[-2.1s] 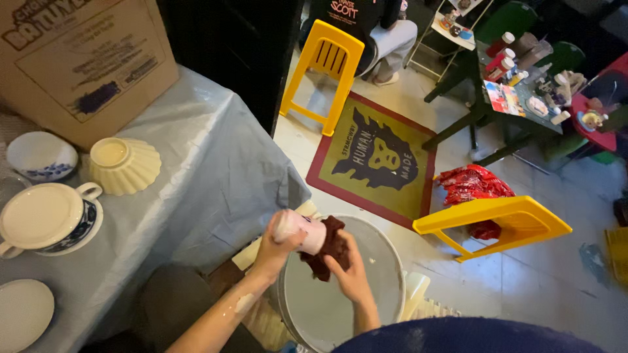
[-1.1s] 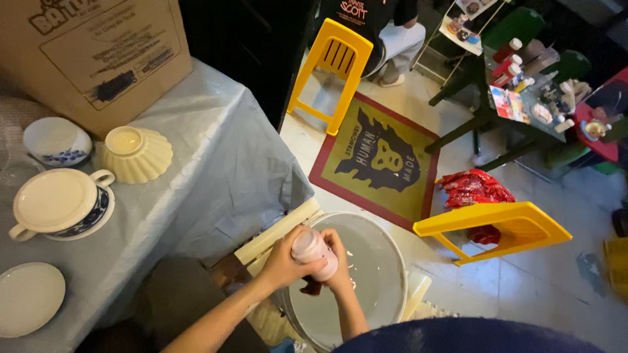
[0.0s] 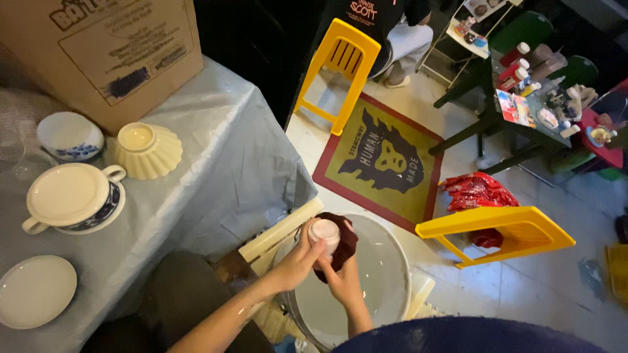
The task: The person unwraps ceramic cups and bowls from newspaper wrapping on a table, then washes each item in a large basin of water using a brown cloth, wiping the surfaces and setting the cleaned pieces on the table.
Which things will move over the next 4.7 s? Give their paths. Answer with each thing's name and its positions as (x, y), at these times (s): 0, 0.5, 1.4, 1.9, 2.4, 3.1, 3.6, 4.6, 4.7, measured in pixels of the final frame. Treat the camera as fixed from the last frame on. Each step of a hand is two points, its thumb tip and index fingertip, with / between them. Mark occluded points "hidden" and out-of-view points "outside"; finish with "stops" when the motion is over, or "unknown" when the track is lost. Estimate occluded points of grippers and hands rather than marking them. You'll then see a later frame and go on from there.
pink ceramic cup: (324, 235) (317, 233) (324, 240) (324, 235) (307, 241) (289, 220) (289, 227) (287, 233) (291, 237)
brown cloth: (342, 242) (336, 248) (341, 234) (342, 234) (333, 230) (322, 238) (316, 247) (295, 261) (294, 273)
left hand: (320, 242)/(319, 220) (332, 246)/(324, 219) (324, 259)/(322, 219) (333, 252)/(316, 220) (318, 262)/(308, 227) (282, 206)/(297, 207) (291, 224)/(277, 208) (296, 239)/(276, 211) (303, 246)/(284, 214)
right hand: (317, 256)/(343, 223) (312, 260)/(338, 228) (319, 244)/(334, 215) (345, 224)/(340, 213) (317, 238)/(329, 225) (313, 246)/(340, 225) (299, 244)/(320, 234) (292, 236)/(308, 222) (290, 235)/(303, 221)

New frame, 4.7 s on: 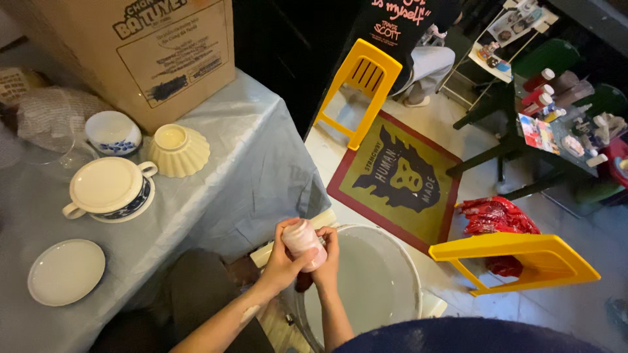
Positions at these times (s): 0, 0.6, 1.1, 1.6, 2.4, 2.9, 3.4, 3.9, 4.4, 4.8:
pink ceramic cup: (304, 244) (321, 247) (309, 241) (302, 239) (11, 206) (22, 218) (22, 218) (22, 218) hidden hidden
brown cloth: (304, 280) (349, 278) (379, 271) (378, 269) (384, 234) (388, 239) (378, 247) (374, 255) (370, 255) (356, 258)
small white saucer: (67, 272) (67, 272) (67, 272) (67, 272) (67, 272) (67, 272) (88, 265) (323, 254) (347, 259) (342, 250)
left hand: (315, 254)/(298, 221) (325, 255)/(310, 210) (294, 221)/(323, 230) (300, 230)/(303, 218) (65, 205)/outside (62, 232)/outside (72, 261)/(63, 258) (311, 244)/(312, 237) (341, 250)/(336, 239) (338, 251)/(338, 240)
right hand: (302, 243)/(316, 230) (349, 273)/(341, 252) (404, 250)/(388, 237) (386, 240)/(384, 245) (398, 217)/(378, 212) (406, 221)/(385, 214) (398, 236)/(380, 231) (388, 236)/(389, 231) (364, 247)/(377, 238) (345, 267)/(360, 233)

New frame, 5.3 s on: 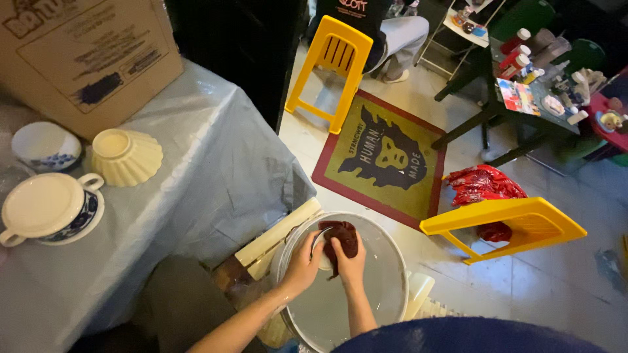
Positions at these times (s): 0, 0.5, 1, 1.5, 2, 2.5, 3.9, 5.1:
brown cloth: (341, 242) (343, 243) (362, 245) (339, 242) (349, 242) (325, 256) (330, 237) (356, 244)
small white saucer: (324, 250) (316, 236) (333, 256) (318, 238) (325, 248) (313, 248) (318, 259) (335, 252)
left hand: (321, 243)/(321, 233) (307, 242)/(304, 224) (329, 250)/(329, 260) (320, 241)/(325, 238) (326, 255)/(322, 241) (320, 248)/(320, 235) (314, 231)/(325, 241) (330, 258)/(333, 246)
right hand: (333, 236)/(341, 223) (346, 243)/(345, 224) (349, 242)/(369, 226) (334, 250)/(343, 221) (340, 240)/(349, 228) (322, 260)/(323, 238) (316, 252)/(336, 219) (353, 224)/(363, 216)

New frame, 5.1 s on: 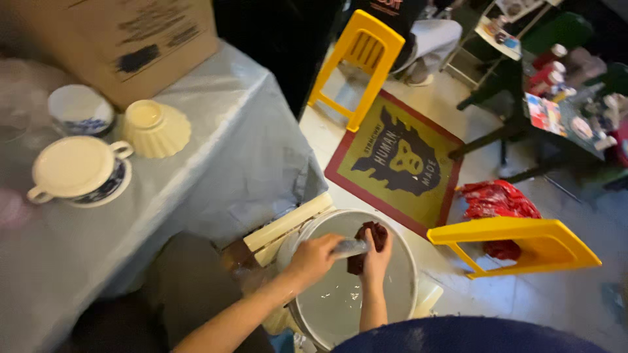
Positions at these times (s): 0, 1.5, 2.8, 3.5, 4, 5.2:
brown cloth: (367, 243) hidden (402, 248) (387, 249) (359, 238) (351, 257)
small white saucer: (347, 248) (30, 258) stops
cream ceramic spoon: hidden outside (341, 257) (344, 252) (344, 227) (337, 224)
left hand: (339, 254)/(344, 242) outside (328, 258)/(331, 255) (332, 257)/(334, 252) (340, 245)/(341, 229) (338, 227)/(335, 216)
right hand: (366, 223)/(377, 216) (358, 221)/(372, 211) (415, 225)/(428, 221) (396, 230)/(405, 226) (355, 229)/(371, 209) (344, 252)/(344, 240)

